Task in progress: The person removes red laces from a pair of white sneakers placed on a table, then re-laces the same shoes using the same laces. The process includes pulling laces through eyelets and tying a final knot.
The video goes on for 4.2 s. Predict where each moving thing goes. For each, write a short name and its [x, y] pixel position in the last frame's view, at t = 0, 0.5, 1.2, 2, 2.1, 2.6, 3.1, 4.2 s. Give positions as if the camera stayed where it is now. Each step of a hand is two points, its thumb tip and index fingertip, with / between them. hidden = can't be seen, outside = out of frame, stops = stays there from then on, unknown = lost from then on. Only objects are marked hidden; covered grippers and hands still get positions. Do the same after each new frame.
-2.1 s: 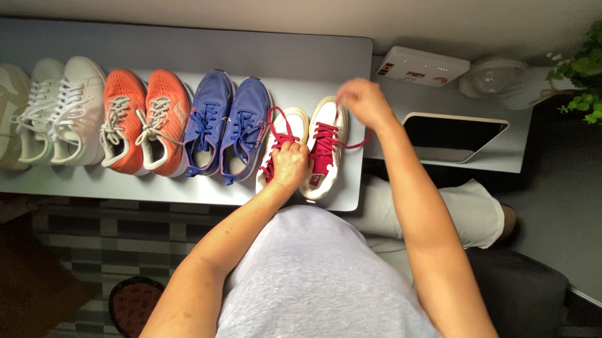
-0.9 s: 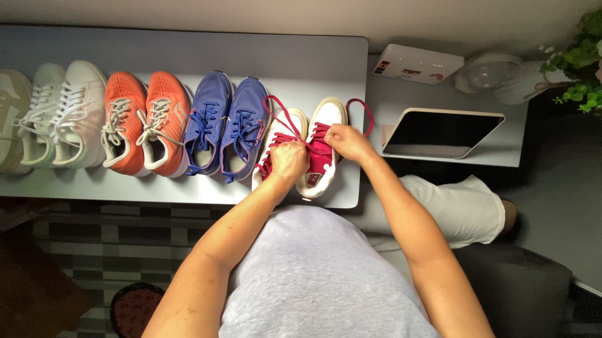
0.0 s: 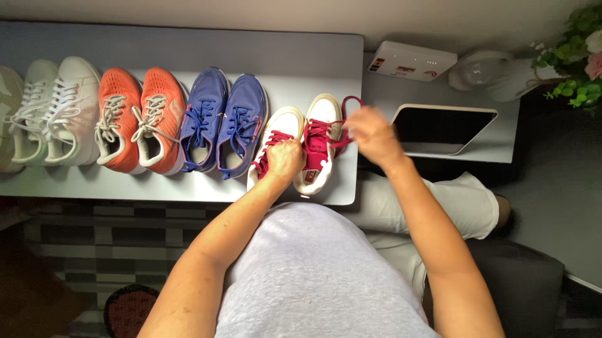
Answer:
red shoelace: [326, 136] [326, 135] [339, 126] [326, 136] [326, 136] [325, 135] [331, 136] [321, 145]
left hand: [300, 150]/[294, 149] [315, 174]/[316, 157] [311, 164]/[310, 160] [314, 134]/[314, 130] [315, 137]/[312, 132] [313, 134]/[314, 133] [314, 143]/[319, 135] [307, 161]/[304, 153]
right hand: [353, 133]/[348, 126] [337, 143]/[336, 149] [461, 73]/[458, 93] [327, 155]/[342, 146] [321, 156]/[337, 145] [330, 141]/[338, 139] [334, 165]/[346, 153] [315, 142]/[315, 133]

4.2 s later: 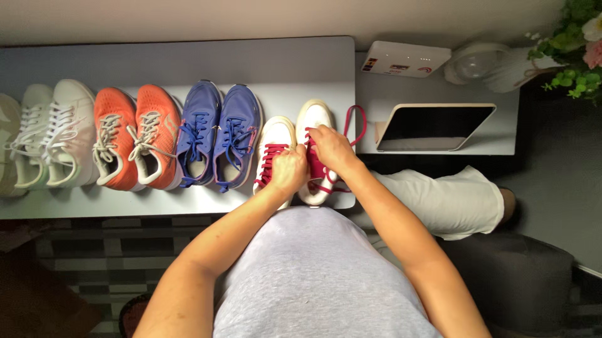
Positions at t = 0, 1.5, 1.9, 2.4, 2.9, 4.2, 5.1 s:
red shoelace: [317, 146] [323, 134] [318, 144] [318, 140] [315, 132] [315, 136] [326, 140]
left hand: [304, 162]/[301, 155] [306, 162]/[303, 159] [305, 156]/[300, 154] [304, 157]/[301, 156] [306, 163]/[303, 158] [284, 100]/[274, 86] [318, 149]/[318, 146]
right hand: [310, 143]/[310, 134] [357, 81]/[355, 80] [312, 139]/[304, 132] [303, 130]/[303, 128] [312, 54]/[312, 53] [321, 158]/[326, 144] [321, 155]/[328, 151]

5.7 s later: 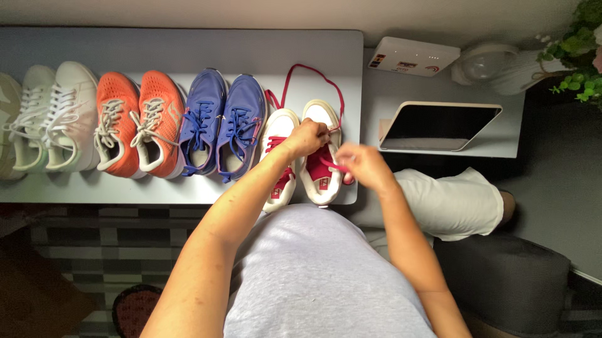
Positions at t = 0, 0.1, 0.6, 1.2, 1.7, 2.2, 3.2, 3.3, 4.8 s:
left hand: [326, 138]/[326, 135] [327, 139]/[328, 139] [327, 149]/[324, 139] [312, 150]/[318, 129] [327, 174]/[327, 154] [317, 176]/[332, 156] [320, 179]/[334, 156] [319, 178]/[332, 157] [331, 172]/[325, 164]
right hand: [337, 166]/[334, 162] [333, 156]/[342, 151] [330, 147]/[325, 136] [328, 136]/[324, 108] [340, 142]/[340, 144] [349, 109]/[352, 107] [335, 133]/[341, 140] [338, 129]/[341, 137] [338, 134]/[340, 137]

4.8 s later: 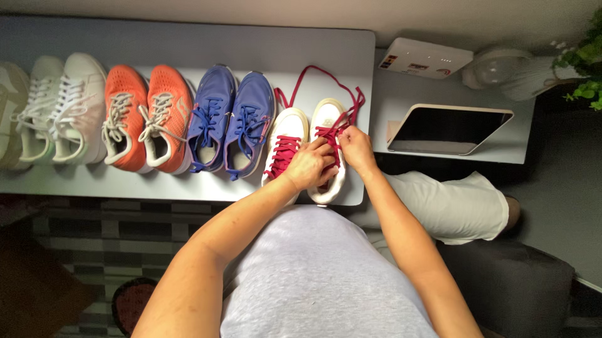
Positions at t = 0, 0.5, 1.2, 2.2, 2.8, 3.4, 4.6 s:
red shoelace: [337, 129] [340, 125] [343, 120] [340, 124] [329, 135] [321, 134] [328, 134]
left hand: [335, 172]/[329, 163] [339, 156]/[337, 148] [342, 142]/[342, 134] [310, 150]/[314, 144] [325, 142]/[328, 137] [313, 149]/[308, 135] [321, 131]/[321, 127]
right hand: [343, 132]/[345, 136] [349, 160]/[347, 150] [341, 154]/[340, 146] [395, 122]/[399, 122] [352, 186]/[346, 181] [324, 117]/[326, 114] [333, 143]/[331, 127]

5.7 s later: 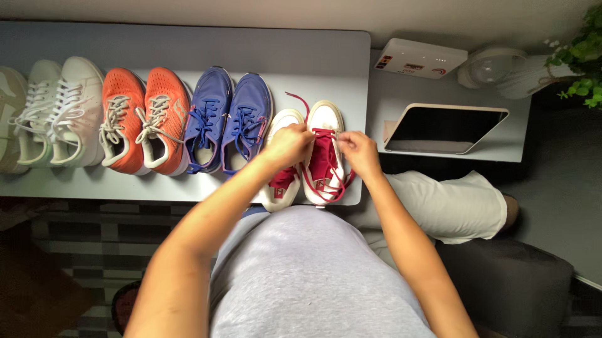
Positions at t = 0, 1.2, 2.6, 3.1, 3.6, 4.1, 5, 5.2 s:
red shoelace: [324, 137] [318, 151] [316, 137] [319, 152] [320, 138] [322, 146] [319, 131] [317, 132]
left hand: [310, 145]/[309, 141] [323, 138]/[328, 132] [318, 115]/[311, 115] [345, 136]/[337, 136] [309, 112]/[316, 98] [331, 124]/[332, 116] [296, 78]/[290, 93] [283, 116]/[284, 93]
right hand: [339, 145]/[339, 138] [333, 154]/[334, 149] [326, 153]/[329, 147] [335, 151]/[338, 143] stops

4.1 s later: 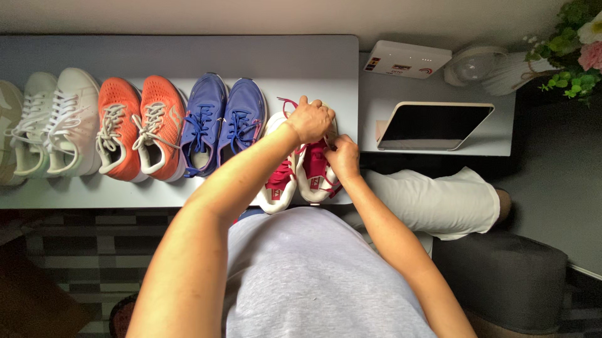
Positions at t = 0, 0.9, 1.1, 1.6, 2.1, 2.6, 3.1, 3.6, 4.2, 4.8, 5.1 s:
red shoelace: [317, 146] [313, 130] [312, 132] [314, 143] [316, 139] [311, 138] [316, 136] [318, 135] [309, 130] [315, 128] [334, 121]
left hand: [325, 124]/[326, 117] [289, 80]/[284, 94] [278, 118]/[278, 95] [321, 136]/[319, 134] [318, 114]/[318, 123] [293, 133]/[292, 133] [322, 164]/[325, 146] [322, 161]/[324, 156] [298, 136]/[298, 132] [305, 147]/[300, 135] [305, 138]/[301, 137]
right hand: [326, 148]/[328, 140] [329, 148]/[330, 142] [327, 151]/[330, 143] [327, 148]/[328, 144] [328, 148]/[328, 146] [325, 141]/[327, 131] [332, 138]/[333, 134] [341, 133]/[340, 133] [347, 107]/[347, 96] [338, 106]/[339, 86] [378, 81]/[375, 72]

